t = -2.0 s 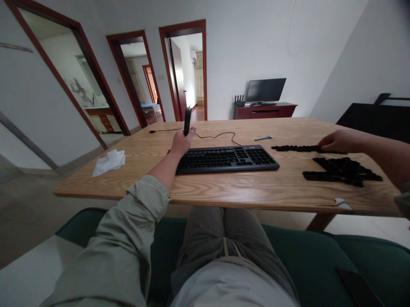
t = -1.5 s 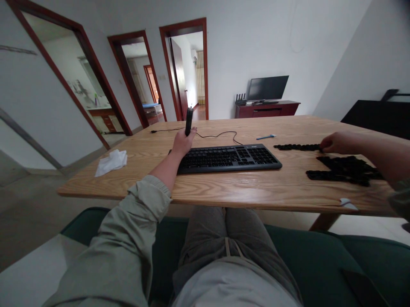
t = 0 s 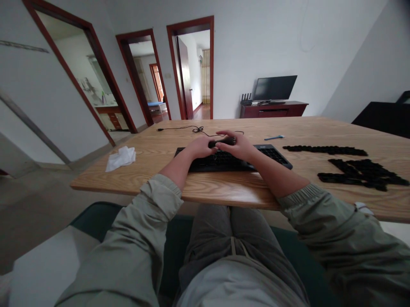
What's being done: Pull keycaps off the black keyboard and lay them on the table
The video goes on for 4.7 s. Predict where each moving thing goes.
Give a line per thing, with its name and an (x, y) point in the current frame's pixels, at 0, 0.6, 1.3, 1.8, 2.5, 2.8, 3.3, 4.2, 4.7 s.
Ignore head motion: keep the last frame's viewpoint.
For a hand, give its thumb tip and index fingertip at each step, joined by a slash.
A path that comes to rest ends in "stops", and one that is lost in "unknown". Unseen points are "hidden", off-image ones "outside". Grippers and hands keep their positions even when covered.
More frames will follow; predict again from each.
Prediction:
black keycap puller brush tool: (222, 142) (231, 136) (231, 138) (231, 140) (231, 140) (230, 140) (228, 141) (230, 141) (233, 141)
right hand: (217, 145)/(215, 136) (226, 130)/(229, 145) (225, 132)/(230, 147) (224, 134)/(230, 147) (221, 135)/(226, 146) (220, 136)/(224, 144) (219, 136)/(222, 143) (222, 138)/(224, 144) (226, 146)/(223, 143)

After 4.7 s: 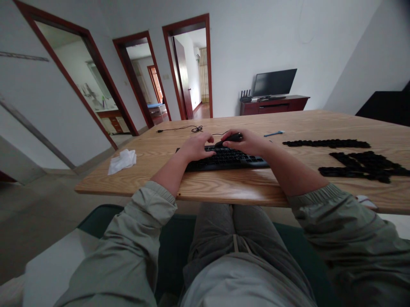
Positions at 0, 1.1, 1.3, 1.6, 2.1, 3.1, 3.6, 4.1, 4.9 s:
black keycap puller brush tool: (231, 139) (215, 133) (215, 133) (214, 132) (210, 127) (189, 119) (192, 120) stops
small black keycap: hidden hidden hidden hidden hidden (271, 130) (327, 144) (327, 146) (327, 148)
left hand: (215, 152)/(214, 145) (212, 141)/(210, 140) (213, 140)/(210, 141) (213, 139)/(210, 141) (210, 135)/(208, 136) (194, 126)/(194, 130) (197, 128)/(196, 130) stops
right hand: (225, 144)/(221, 142) (219, 159)/(210, 152) (219, 159)/(210, 152) (219, 158)/(210, 152) (218, 158)/(209, 149) (267, 129)/(269, 130) (313, 139)/(325, 146) unknown

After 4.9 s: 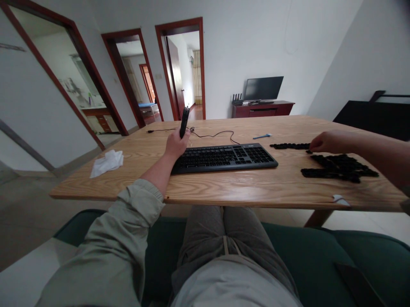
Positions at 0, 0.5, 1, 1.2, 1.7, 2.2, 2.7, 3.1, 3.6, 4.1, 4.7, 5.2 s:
black keycap puller brush tool: (184, 123) (168, 117) (165, 124) (169, 128) (167, 129) (172, 127) (179, 127) (214, 130) (220, 134) stops
left hand: (189, 130)/(188, 134) (176, 124)/(176, 131) (171, 127)/(172, 137) (172, 128)/(175, 139) (171, 128)/(173, 139) (175, 129)/(177, 139) (185, 128)/(186, 140) (214, 143)/(215, 140) (204, 149)/(204, 149) (202, 152)/(205, 151) (205, 152)/(204, 151) (201, 151)/(202, 150)
right hand: (312, 150)/(313, 153) (302, 145)/(301, 142) (213, 140)/(216, 143) (220, 141)/(221, 145) (217, 157)/(215, 146) (218, 173)/(215, 161) (226, 167)/(223, 156) (206, 135)/(206, 137) (209, 136)/(213, 145) (209, 137)/(213, 145) (210, 139)/(212, 141) (210, 140)/(213, 144)

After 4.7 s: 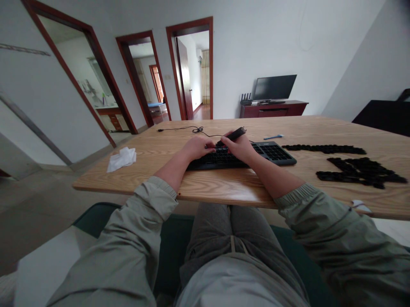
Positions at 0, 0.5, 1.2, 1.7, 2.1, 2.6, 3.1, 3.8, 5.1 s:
right hand: (221, 139)/(223, 140) (221, 139)/(223, 143) (219, 139)/(222, 142) (220, 140)/(223, 141) (222, 142)/(223, 142) (221, 142)/(223, 142) (223, 149)/(224, 146) (218, 142)/(221, 141) (222, 145)/(223, 145)

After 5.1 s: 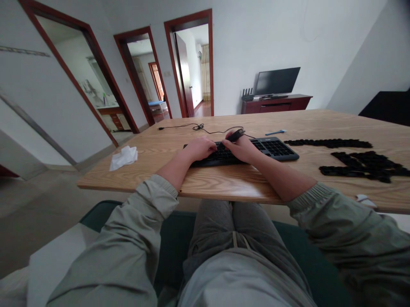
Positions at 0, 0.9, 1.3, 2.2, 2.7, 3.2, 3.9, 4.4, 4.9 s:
black keycap puller brush tool: (234, 136) (218, 129) (217, 130) (216, 129) (210, 123) (177, 114) (182, 114) stops
small black keycap: hidden hidden hidden hidden hidden (216, 147) (320, 141) (317, 145) (334, 139)
left hand: (213, 150)/(215, 153) (218, 140)/(213, 138) (214, 138)/(210, 138) (215, 136)/(210, 138) (211, 131)/(208, 132) (186, 119)/(187, 126) (189, 121)/(189, 126) stops
right hand: (223, 142)/(223, 142) (224, 146)/(222, 145) (219, 154)/(212, 148) (220, 153)/(212, 148) (221, 153)/(212, 145) (214, 149)/(213, 148) (321, 142)/(320, 142) (321, 148)/(315, 146) (337, 138)/(335, 136)

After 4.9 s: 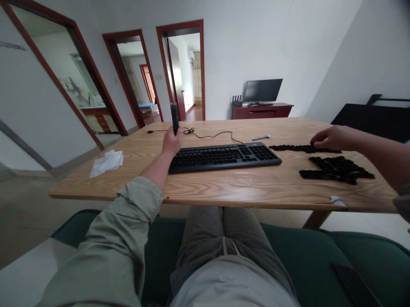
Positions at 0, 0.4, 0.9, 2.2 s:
black keycap puller brush tool: (175, 119) (176, 120) (180, 124) (178, 140)
small black keycap: (312, 146) (302, 151) hidden hidden
left hand: (181, 127)/(181, 131) (182, 127)/(181, 132) (187, 133)/(184, 133) (189, 128)/(187, 128)
right hand: (315, 145)/(313, 142) (302, 155)/(301, 152) (254, 141)/(254, 141) (216, 153)/(215, 151)

